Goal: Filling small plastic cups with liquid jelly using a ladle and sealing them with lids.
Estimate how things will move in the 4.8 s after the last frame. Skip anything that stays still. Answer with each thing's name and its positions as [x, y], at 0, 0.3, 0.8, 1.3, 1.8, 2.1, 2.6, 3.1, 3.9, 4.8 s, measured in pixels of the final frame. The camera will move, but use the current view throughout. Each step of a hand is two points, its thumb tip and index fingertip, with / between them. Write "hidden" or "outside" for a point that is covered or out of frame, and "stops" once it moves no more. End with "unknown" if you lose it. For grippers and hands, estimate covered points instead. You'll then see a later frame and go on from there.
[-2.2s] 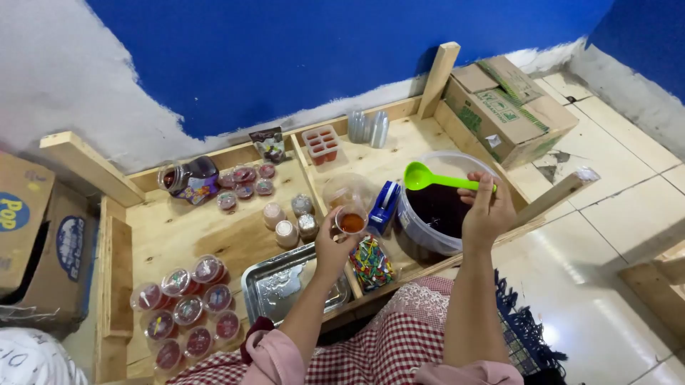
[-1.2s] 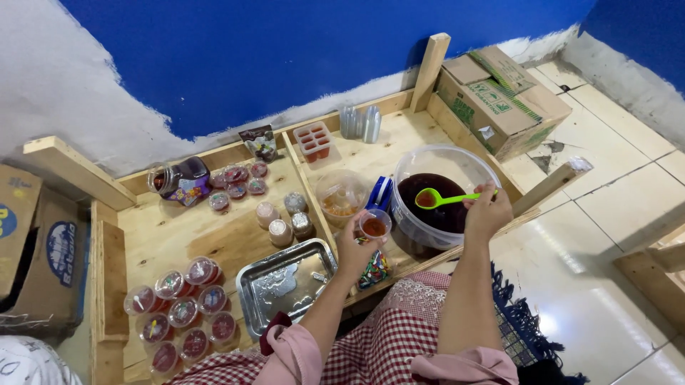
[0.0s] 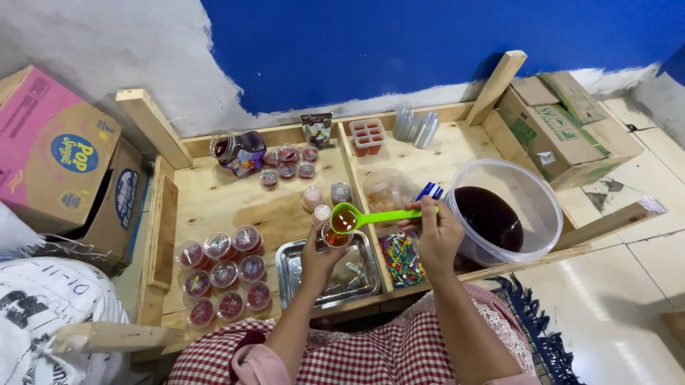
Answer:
green plastic ladle: [375, 217] [360, 219] [350, 221] [346, 217] [366, 214] [401, 197] [509, 203] [492, 215] [516, 201] [356, 219]
small clear plastic cup: [336, 235] [325, 238] [325, 241] [324, 241] [335, 239] [356, 233] [411, 228] [434, 232] [408, 232] [324, 241]
left hand: [350, 251]/[326, 221] [340, 252]/[313, 224] [338, 256]/[312, 231] [336, 254]/[309, 231] [349, 252]/[322, 227] [372, 249]/[348, 219] [426, 243]/[404, 213] [446, 249]/[427, 217] [421, 249]/[399, 219] [335, 259]/[311, 229]
right hand: [432, 198]/[414, 209] [407, 205]/[392, 213] [394, 208]/[379, 212] [401, 208]/[384, 210] [426, 196]/[412, 200] [477, 187]/[459, 192] [550, 192]/[544, 191] [519, 198]/[515, 202] [591, 203]/[563, 202] [417, 201]/[400, 207]

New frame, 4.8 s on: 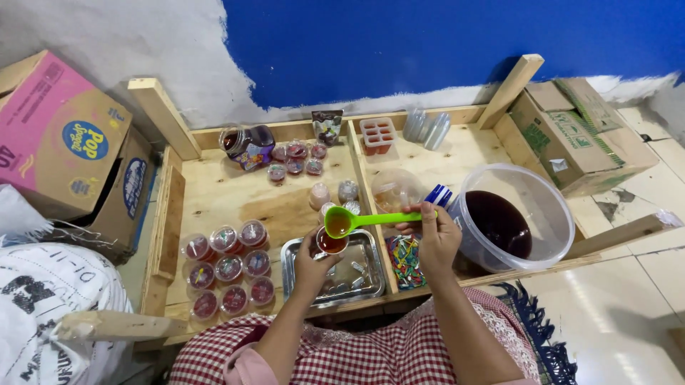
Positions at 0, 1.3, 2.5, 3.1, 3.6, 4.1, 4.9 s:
green plastic ladle: [367, 220] [359, 218] [351, 281] [335, 289] stops
small clear plastic cup: [332, 241] [327, 240] [334, 250] [340, 260] [340, 263] [348, 262] [348, 262]
left hand: [342, 258]/[319, 227] [340, 257]/[316, 229] [346, 263]/[328, 239] [348, 270]/[335, 248] [345, 278]/[331, 248] [370, 252]/[371, 234] [405, 230]/[404, 217]
right hand: [431, 204]/[412, 209] [428, 204]/[411, 209] [359, 260]/[368, 270] [352, 252]/[349, 248] [351, 260]/[346, 252] [406, 214]/[401, 207] [414, 209]/[411, 210]

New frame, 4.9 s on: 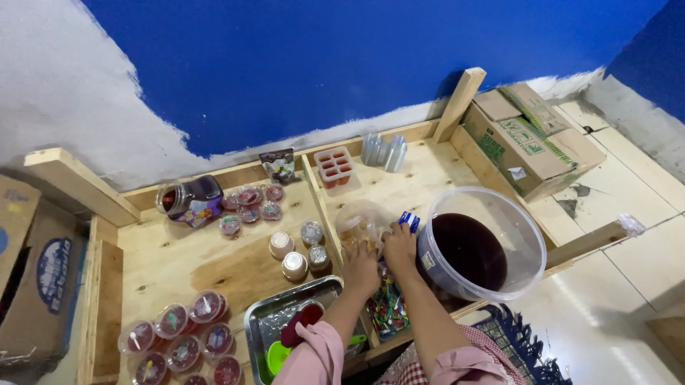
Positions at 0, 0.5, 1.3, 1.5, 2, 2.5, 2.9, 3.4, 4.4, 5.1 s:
small clear plastic cup: [325, 310] [325, 310] [325, 310] [325, 310] [316, 318] [315, 314] [316, 314] [314, 314] [311, 298] [308, 297]
clear round plastic lid: [374, 232] [329, 266] [311, 311] [313, 311] [314, 315] [314, 313] [314, 312] [313, 313] [308, 298] [306, 297]
left hand: [379, 267]/[376, 252] [330, 295]/[310, 274] [302, 322]/[295, 310] [303, 321]/[300, 311] [306, 324]/[302, 315] [303, 329]/[300, 310] [303, 328]/[301, 310] [306, 327]/[301, 309] [304, 307]/[297, 300] [300, 305]/[291, 296]
right hand: [385, 238]/[383, 239] [343, 260]/[341, 255] [319, 303]/[319, 294] [321, 302]/[323, 296] [323, 305]/[324, 303] [324, 305]/[320, 292] [321, 308]/[320, 298] [321, 309]/[319, 300] [317, 297]/[314, 290] [314, 298]/[311, 281]

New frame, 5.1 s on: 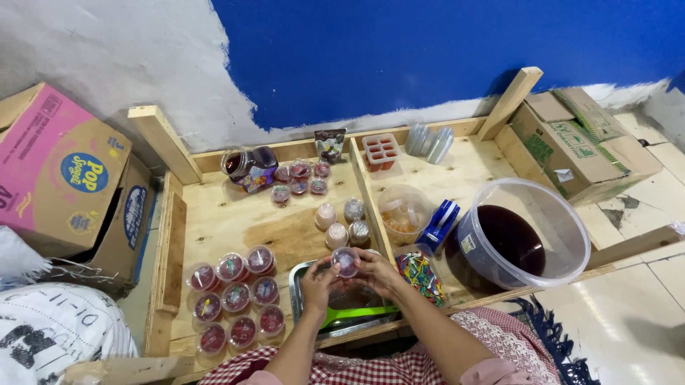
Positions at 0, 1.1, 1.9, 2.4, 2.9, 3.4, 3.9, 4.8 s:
left hand: [339, 267]/[331, 258] [346, 271]/[331, 255] [347, 271]/[332, 251] [342, 268]/[327, 251] [345, 271]/[332, 251] [343, 266]/[341, 254] [339, 262]/[343, 260] [344, 266]/[346, 258]
right hand: [352, 263]/[349, 250] [349, 267]/[346, 252] [347, 268]/[345, 259] [355, 248]/[344, 258] stops

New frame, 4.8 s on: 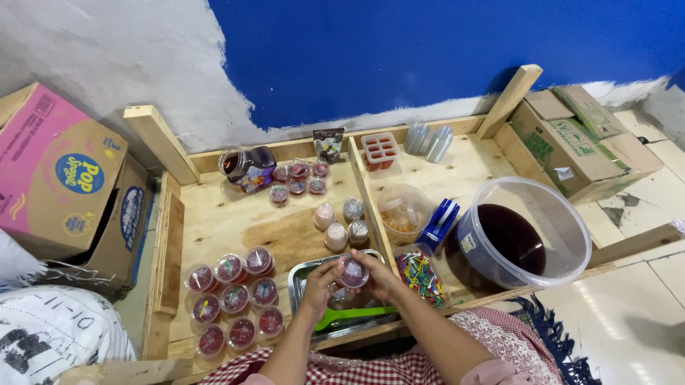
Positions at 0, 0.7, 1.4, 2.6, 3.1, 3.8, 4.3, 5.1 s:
small clear plastic cup: [352, 274] [354, 275] [355, 269] [346, 257] [343, 256] [343, 257] [346, 261] [344, 266]
clear round plastic lid: [352, 272] [354, 273] [355, 267] [346, 254] [343, 253] [343, 254] [346, 258] [344, 264]
left hand: [343, 267]/[345, 259] [344, 266]/[349, 262] [347, 267]/[349, 259] [342, 265]/[336, 251] [345, 267]/[335, 251] [336, 261]/[334, 251] stops
right hand: [350, 251]/[343, 262] [349, 251]/[343, 264] [353, 249]/[348, 255] [348, 266]/[343, 257] [348, 265]/[344, 259] [347, 265]/[344, 257] [358, 246]/[347, 254] [354, 252]/[347, 260]

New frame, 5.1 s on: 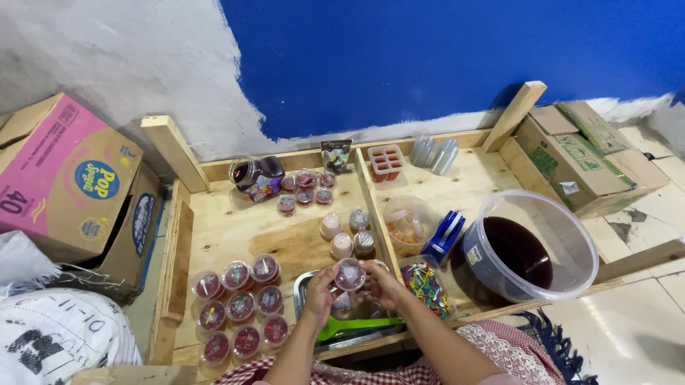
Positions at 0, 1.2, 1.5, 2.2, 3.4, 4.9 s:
small clear plastic cup: [348, 276] [347, 284] [348, 286] [341, 277] [344, 263] [357, 294]
clear round plastic lid: [348, 274] [347, 282] [348, 284] [341, 274] [344, 260] [356, 291]
left hand: [336, 268]/[342, 270] [341, 271]/[341, 274] [342, 272]/[344, 275] [328, 262]/[336, 265] [347, 276]/[333, 255] [352, 303]/[342, 288]
right hand: [358, 262]/[351, 270] [351, 266]/[347, 273] [350, 266]/[347, 273] [350, 266]/[342, 274] [352, 270]/[356, 270] [364, 302]/[368, 299]

